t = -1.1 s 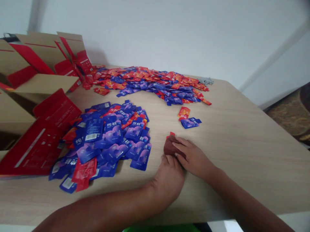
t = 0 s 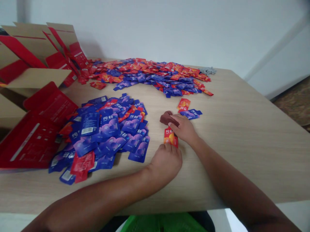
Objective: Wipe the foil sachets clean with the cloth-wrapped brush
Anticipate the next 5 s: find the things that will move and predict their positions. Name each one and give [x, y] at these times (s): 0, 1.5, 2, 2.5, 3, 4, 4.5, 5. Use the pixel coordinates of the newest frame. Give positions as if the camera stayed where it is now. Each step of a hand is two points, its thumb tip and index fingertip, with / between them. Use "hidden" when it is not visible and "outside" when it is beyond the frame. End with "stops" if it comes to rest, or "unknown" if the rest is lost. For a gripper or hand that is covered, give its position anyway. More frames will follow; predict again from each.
brown cloth-wrapped brush: [170, 120] [169, 129] [172, 120] [171, 122] [167, 128] [174, 118] [166, 128] [169, 124]
red-orange foil sachet: [170, 137] hidden [168, 132] [167, 132] [168, 131] [168, 131] [167, 132] [166, 132]
left hand: [176, 156]/[174, 152] [172, 150]/[172, 143] [174, 147]/[172, 144] [173, 146]/[171, 144] [174, 148]/[172, 142] [175, 148]/[172, 144] [174, 148]/[172, 142] [174, 148]/[171, 145]
right hand: [170, 123]/[168, 119] [170, 131]/[164, 124] [174, 123]/[171, 118] [173, 126]/[171, 119] [169, 132]/[165, 126] [175, 121]/[174, 116] [167, 131]/[163, 124] [169, 127]/[168, 120]

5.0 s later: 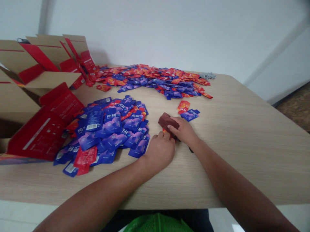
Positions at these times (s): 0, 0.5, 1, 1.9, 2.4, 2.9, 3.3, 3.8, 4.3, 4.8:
brown cloth-wrapped brush: [169, 123] [170, 121] [175, 115] [170, 121] [169, 121] [167, 126] [167, 124] [171, 119] [166, 126] [167, 125]
right hand: [169, 126]/[168, 119] [167, 130]/[170, 118] [174, 122]/[175, 110] [171, 127]/[169, 118] [170, 128]/[168, 118] [168, 131]/[164, 121] [169, 129]/[166, 119] [171, 126]/[170, 116] [168, 131]/[164, 122] [168, 130]/[165, 120]

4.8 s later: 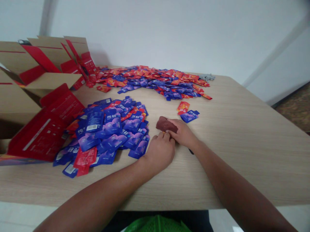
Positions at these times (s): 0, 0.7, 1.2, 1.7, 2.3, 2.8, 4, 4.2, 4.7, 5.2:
brown cloth-wrapped brush: [167, 126] [167, 125] [167, 125] [171, 120] [166, 126] [170, 121] [169, 122] [171, 120] [166, 126] [170, 122]
right hand: [168, 131]/[165, 121] [168, 131]/[165, 120] [168, 130]/[166, 120] [171, 126]/[170, 115] [168, 131]/[163, 122] [171, 126]/[170, 118] [170, 128]/[168, 120] [171, 126]/[171, 116] [168, 131]/[164, 121] [171, 127]/[169, 119]

